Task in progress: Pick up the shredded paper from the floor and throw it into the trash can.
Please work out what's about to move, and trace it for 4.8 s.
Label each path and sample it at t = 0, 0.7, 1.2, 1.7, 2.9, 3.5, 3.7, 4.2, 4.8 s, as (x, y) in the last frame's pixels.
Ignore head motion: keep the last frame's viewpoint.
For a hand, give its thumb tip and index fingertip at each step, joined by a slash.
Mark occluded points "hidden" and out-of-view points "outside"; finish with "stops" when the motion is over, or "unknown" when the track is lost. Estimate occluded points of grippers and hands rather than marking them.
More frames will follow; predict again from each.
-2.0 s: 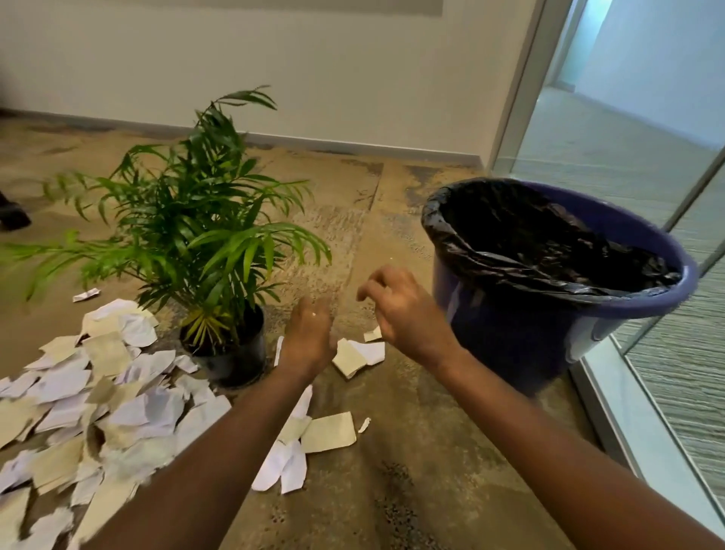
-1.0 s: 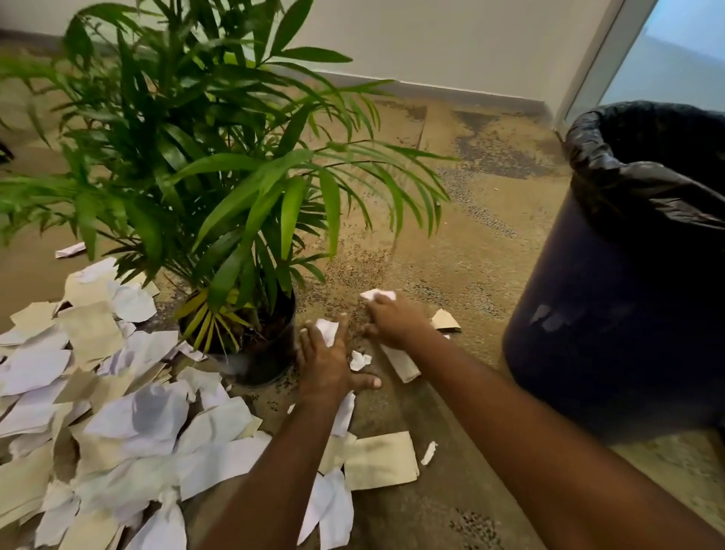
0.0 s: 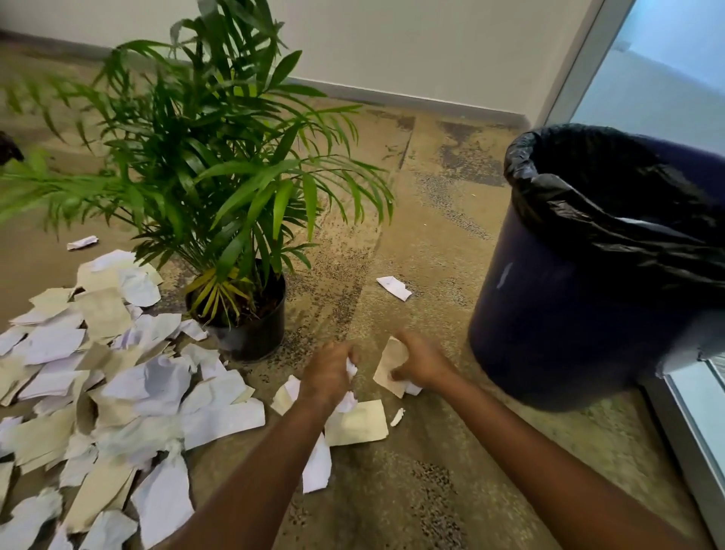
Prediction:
white paper scraps: (350, 369) (577, 159) hidden hidden hidden hidden hidden hidden hidden
beige and white paper scraps: (394, 369) (678, 69) hidden hidden hidden hidden hidden hidden hidden
small white paper scrap: (394, 288) (394, 288) (394, 288) (394, 288) (366, 318) (349, 418) (342, 434) (323, 448) (312, 451)
bunch of white paper scraps: (317, 448) (317, 448) (317, 448) (317, 448) (306, 441) (297, 460) (297, 469) (290, 460) (272, 428)
rectangular beige paper piece: (357, 423) (357, 423) (357, 423) (357, 423) (357, 423) (342, 428) (335, 439) (322, 464) (304, 447)
left hand: (340, 369)/(359, 362) (533, 137)/(525, 128) (680, 184)/(628, 120) (361, 378)/(349, 303) (321, 412)/(331, 370) (296, 461)/(309, 419) (291, 461)/(301, 401) (290, 457)/(283, 410) (274, 424)/(261, 403)
right hand: (388, 375)/(392, 332) (644, 87)/(657, 55) (675, 220)/(694, 157) (439, 284)/(416, 274) (373, 325)/(368, 329) (350, 448)/(355, 385) (334, 465)/(352, 398) (304, 477)/(336, 409) (307, 486)/(322, 457)

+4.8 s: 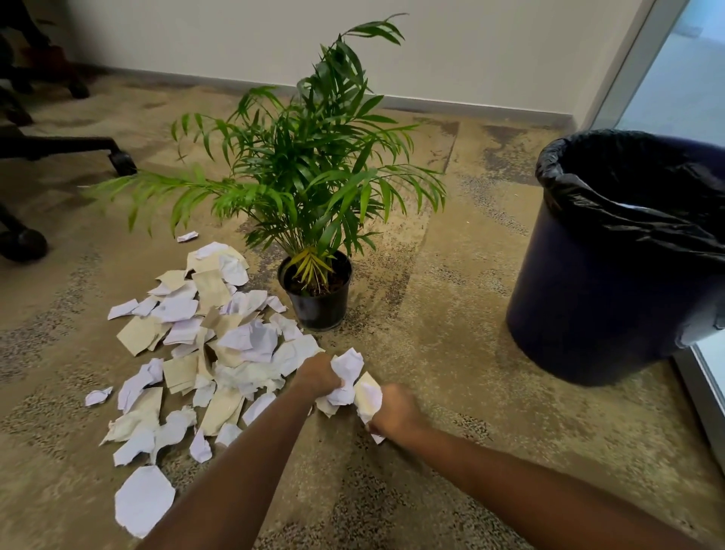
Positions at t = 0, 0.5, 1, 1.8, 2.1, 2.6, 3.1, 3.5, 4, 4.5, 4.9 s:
small white paper scrap: (373, 398) (427, 331) (576, 189) hidden hidden hidden hidden hidden hidden hidden hidden
bunch of white paper scraps: (343, 376) (372, 333) (563, 165) outside hidden hidden hidden hidden hidden hidden hidden
rectangular beige paper piece: (366, 396) (412, 335) (560, 203) outside hidden hidden hidden hidden hidden hidden hidden
crumpled off-white paper bunch: (247, 375) (247, 375) (247, 375) (247, 375) (247, 375) (247, 375) (247, 375) (247, 375) (249, 370) (257, 377) (277, 353)
handful of white paper pieces: hidden hidden hidden hidden hidden (238, 337) (238, 337) (238, 337) (240, 349) (249, 356) (295, 332)
left hand: (342, 377)/(330, 363) (365, 339)/(365, 338) (548, 219)/(561, 191) (694, 260)/(673, 194) (594, 291)/(637, 227) (371, 355)/(389, 314) (265, 394)/(268, 328) (257, 385)/(230, 321) (259, 387)/(258, 346) (241, 368)/(255, 341) (249, 342)/(262, 328)
right hand: (369, 425)/(379, 407) (402, 349)/(409, 344) (529, 194)/(523, 190) outside (722, 134)/outside (394, 340)/(369, 311) (364, 396)/(365, 379) (313, 361)/(303, 346) (260, 386)/(260, 335) (285, 369)/(282, 370) (327, 337)/(324, 336)

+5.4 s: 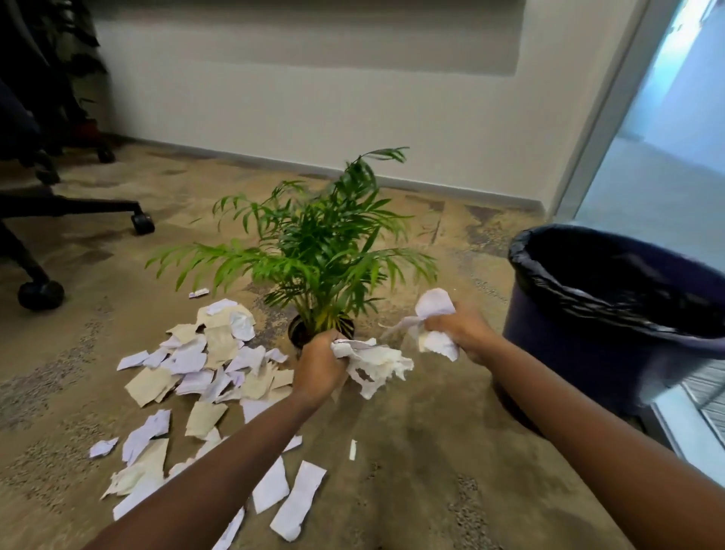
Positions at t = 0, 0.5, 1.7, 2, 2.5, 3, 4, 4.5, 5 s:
crumpled off-white paper bunch: (373, 363) (459, 303) (648, 271) (611, 314) hidden hidden hidden hidden hidden
handful of white paper pieces: (435, 323) (606, 237) hidden hidden hidden hidden hidden hidden hidden
crumpled white paper bunch: hidden hidden hidden hidden hidden hidden (206, 460) (195, 452) (215, 448)
handful of white paper strips: (298, 500) (298, 500) (298, 500) (298, 500) (298, 500) (298, 500) (250, 432) (250, 423) (248, 425)
left hand: (343, 356)/(348, 353) (438, 302)/(442, 284) (606, 256)/(596, 248) (610, 280)/(600, 224) (446, 326)/(460, 289) (286, 462)/(280, 404) (203, 470)/(186, 425) (186, 445)/(136, 418) (229, 453)/(197, 427)
right hand: (423, 325)/(425, 316) (570, 234)/(580, 229) (707, 278)/(702, 256) (712, 268)/(705, 241) (483, 287)/(465, 288) (316, 460)/(339, 426) (256, 439)/(260, 405) (239, 439)/(270, 392) (231, 467)/(252, 414)

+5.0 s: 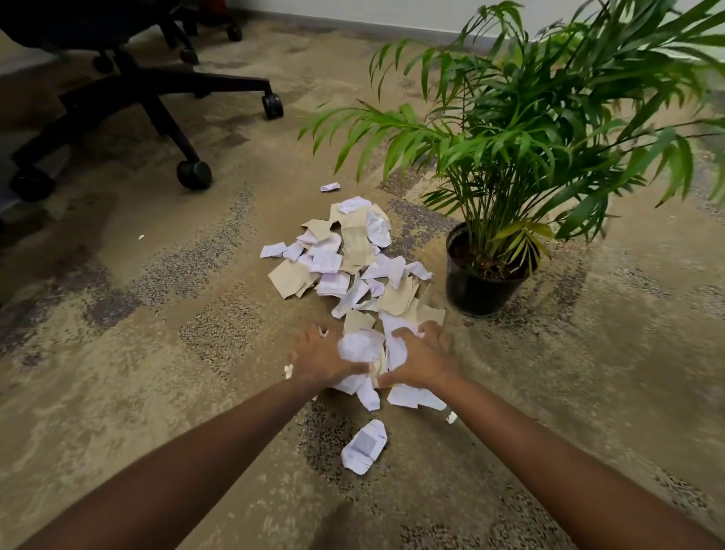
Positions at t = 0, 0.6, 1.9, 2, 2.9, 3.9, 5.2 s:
crumpled white paper bunch: (356, 354) (398, 364) outside outside hidden hidden hidden
handful of white paper strips: (398, 344) (426, 391) outside outside hidden hidden hidden
bunch of beige and white paper: hidden hidden hidden hidden hidden (478, 396) (377, 401)
left hand: (371, 363)/(337, 327) (399, 364)/(394, 351) outside outside outside (394, 426)/(380, 378) (346, 355)/(347, 365)
right hand: (375, 379)/(394, 328) (423, 385)/(422, 368) outside outside outside (480, 383)/(492, 354) (379, 411)/(388, 390)

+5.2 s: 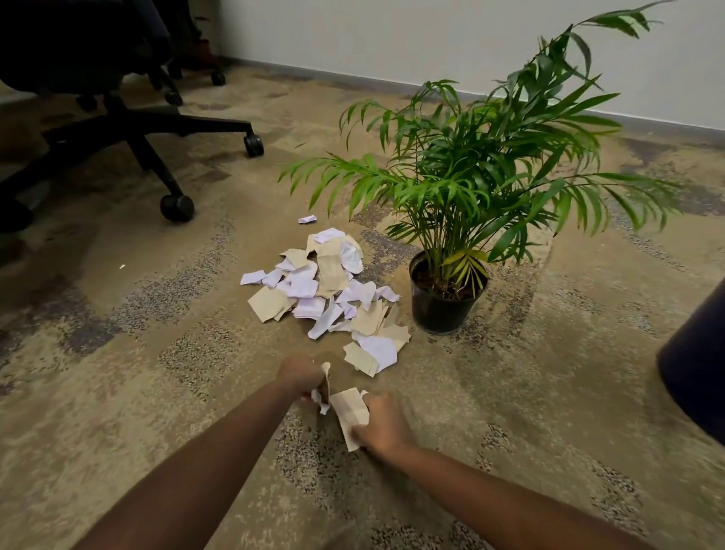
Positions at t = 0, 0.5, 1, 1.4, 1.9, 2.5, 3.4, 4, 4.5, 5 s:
bunch of beige and white paper: (350, 415) (357, 334) (353, 336) (355, 358) (377, 372) (497, 321) outside outside hidden hidden
small beige paper scrap: hidden hidden hidden hidden hidden (414, 327) outside (674, 389) (674, 389) (656, 374)
left hand: (321, 372)/(323, 383) (318, 340)/(324, 334) (341, 312)/(329, 301) (359, 386)/(344, 327) (355, 378)/(358, 355) (427, 325)/(434, 318) outside outside outside (609, 368)/(594, 325)
right hand: (352, 424)/(361, 405) (373, 334)/(375, 308) (350, 348)/(363, 300) (357, 378)/(359, 334) (376, 381)/(381, 348) (495, 325)/(498, 308) outside outside outside (662, 383)/(645, 349)

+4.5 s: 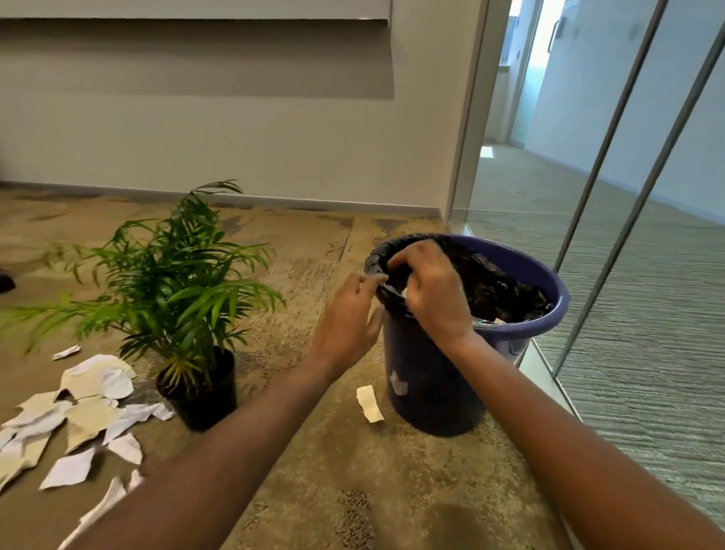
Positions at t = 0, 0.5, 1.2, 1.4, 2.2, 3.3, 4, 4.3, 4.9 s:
small beige paper scrap: (369, 404) (362, 398) (337, 374) (314, 330) hidden hidden hidden hidden hidden
bunch of torn white scraps: (113, 499) (113, 499) (113, 499) (113, 499) (113, 499) (123, 496) (103, 453) (96, 441) (87, 443)
left hand: (383, 301)/(387, 270) (330, 407)/(321, 375) (329, 436)/(322, 402) (329, 429)/(324, 395) (295, 425)/(299, 387) outside/(120, 483) (100, 471)/(112, 459) (85, 441)/(84, 416) (97, 445)/(74, 431)
right hand: (410, 270)/(396, 258) (368, 403)/(360, 380) (350, 380)/(337, 372) (334, 337)/(320, 328) (395, 251)/(382, 244) (121, 522)/(156, 462) (122, 446)/(116, 439) (108, 447)/(120, 402) (95, 452)/(96, 429)

